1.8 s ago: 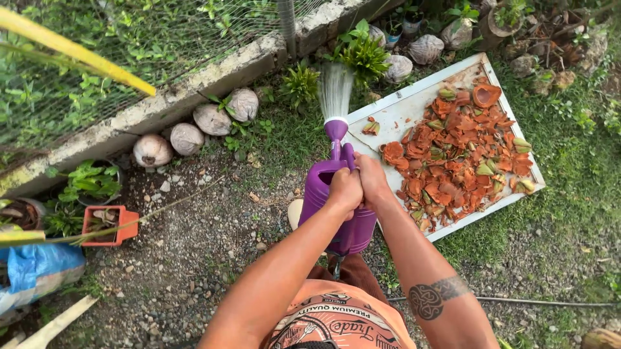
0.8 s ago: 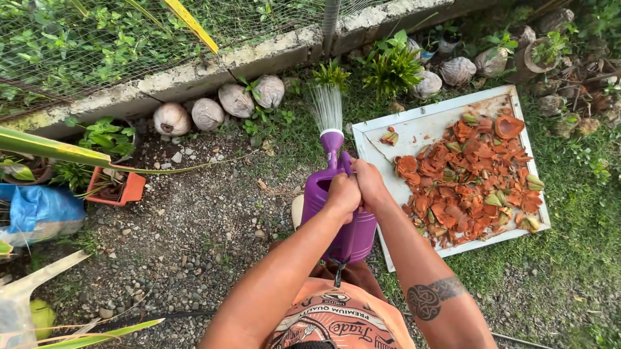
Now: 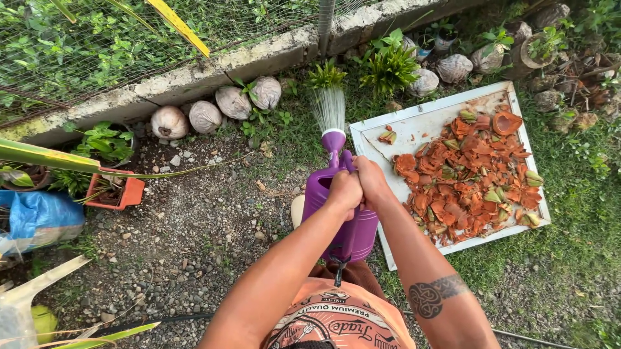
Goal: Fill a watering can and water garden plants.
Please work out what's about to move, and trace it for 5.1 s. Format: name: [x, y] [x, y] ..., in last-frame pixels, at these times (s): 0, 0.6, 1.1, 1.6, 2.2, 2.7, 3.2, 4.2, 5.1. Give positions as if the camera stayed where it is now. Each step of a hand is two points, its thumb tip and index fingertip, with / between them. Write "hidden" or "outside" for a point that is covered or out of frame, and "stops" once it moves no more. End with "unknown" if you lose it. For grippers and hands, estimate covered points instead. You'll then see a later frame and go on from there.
purple watering can: [340, 206] [340, 206] [339, 204] [333, 198] [333, 210] [339, 209] [301, 214] outside outside
left hand: [358, 170]/[365, 180] [360, 170]/[367, 181] [359, 169]/[364, 178] [356, 164]/[361, 175] [355, 173]/[363, 185] [360, 171]/[368, 184] [301, 211]/[309, 201] outside/[118, 338] outside
right hand: [357, 158]/[351, 169] [356, 159]/[351, 170] [355, 157]/[350, 169] [352, 154]/[346, 164] [350, 162]/[344, 173] [357, 161]/[348, 167] [311, 196]/[304, 175] [106, 338]/[96, 321] outside

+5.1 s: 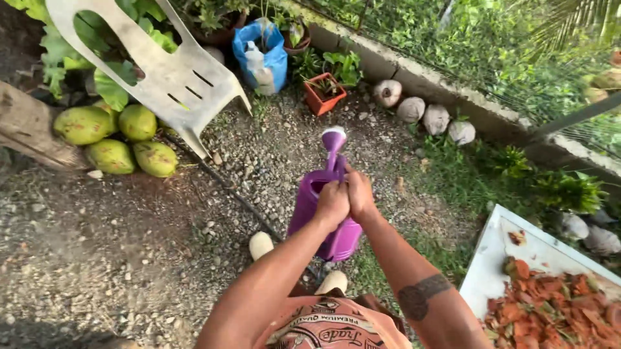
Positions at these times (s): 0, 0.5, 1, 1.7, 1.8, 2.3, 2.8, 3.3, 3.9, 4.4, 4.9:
purple watering can: [326, 207] [283, 146] [295, 118] [296, 95] [296, 95] [309, 85] [312, 77] [320, 57] [325, 47] [325, 34] [327, 33]
left hand: [344, 181]/[351, 191] [309, 123]/[314, 138] [316, 85]/[319, 102] [319, 68]/[324, 82] [321, 68]/[326, 83] [334, 57]/[340, 73] [337, 48]/[342, 59] [345, 26]/[351, 37] [352, 15]/[357, 23] [353, 4]/[358, 11] [351, 1]/[357, 8]
right hand: [349, 176]/[342, 166] [317, 117]/[309, 113] [323, 91]/[321, 94] [325, 65]/[319, 75] [325, 65]/[318, 74] [335, 50]/[328, 58] [337, 42]/[330, 52] [343, 17]/[339, 33] [348, 4]/[344, 20] outside/[342, 4] outside/[343, 5]

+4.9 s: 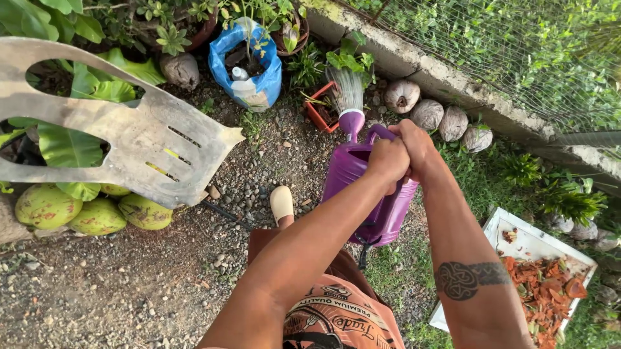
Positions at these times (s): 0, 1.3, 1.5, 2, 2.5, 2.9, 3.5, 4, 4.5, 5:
purple watering can: [368, 187] [359, 177] [358, 176] [360, 169] [362, 160] [365, 159] [370, 166] [372, 172] [370, 189] [368, 169]
left hand: [400, 139]/[409, 157] [375, 124]/[388, 132] [377, 122]/[388, 131] [379, 110]/[390, 119] [383, 94]/[393, 104] [388, 99]/[399, 106] [414, 118]/[418, 131] [414, 120]/[421, 139] [396, 132]/[406, 145] [387, 102]/[398, 114]
right hand: [401, 126]/[387, 133] [364, 110]/[362, 125] [362, 109]/[365, 126] [362, 98]/[361, 113] [363, 82]/[364, 97] [371, 82]/[372, 98] [405, 99]/[398, 111] [406, 111]/[404, 123] [388, 124]/[384, 133] [374, 95]/[375, 109]

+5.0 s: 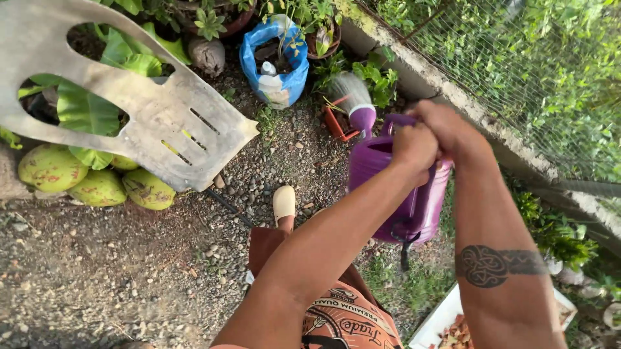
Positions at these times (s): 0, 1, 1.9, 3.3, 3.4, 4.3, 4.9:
purple watering can: [396, 183] [408, 121] [441, 65] [398, 62] [396, 62] [392, 64] [390, 60]
left hand: [427, 121]/[437, 135] [426, 42]/[445, 48] outside outside outside outside outside
right hand: [416, 112]/[412, 126] [409, 34]/[408, 52] outside outside outside outside outside

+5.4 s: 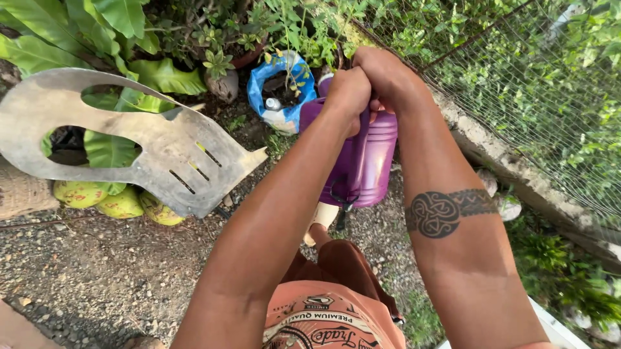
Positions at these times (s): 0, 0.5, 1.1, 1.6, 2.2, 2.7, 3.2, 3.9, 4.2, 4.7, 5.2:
purple watering can: [350, 148] [350, 155] [334, 179] [313, 226] [289, 348] outside outside outside outside outside outside
left hand: [368, 77]/[377, 88] [370, 83]/[378, 95] [350, 155]/[355, 161] [323, 255]/[325, 241] outside outside outside outside outside outside outside
right hand: [358, 67]/[361, 84] [362, 75]/[363, 91] [343, 138]/[339, 146] [325, 214]/[320, 210] outside/[296, 341] outside outside outside outside outside outside

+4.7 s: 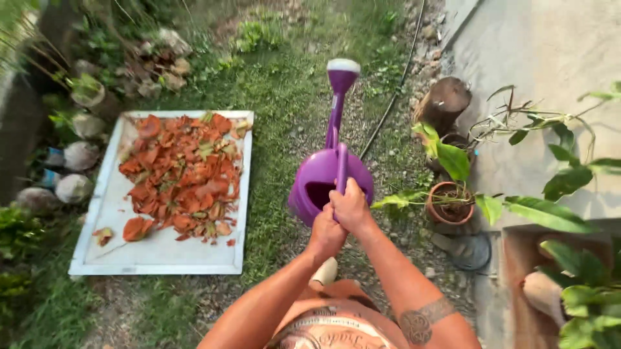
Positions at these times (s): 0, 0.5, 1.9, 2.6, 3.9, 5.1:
purple watering can: [330, 182] [335, 68] outside outside outside outside
left hand: [352, 216]/[351, 206] [351, 91]/[352, 90] outside outside outside outside
right hand: [333, 189]/[336, 180] [338, 77]/[341, 74] outside outside outside outside

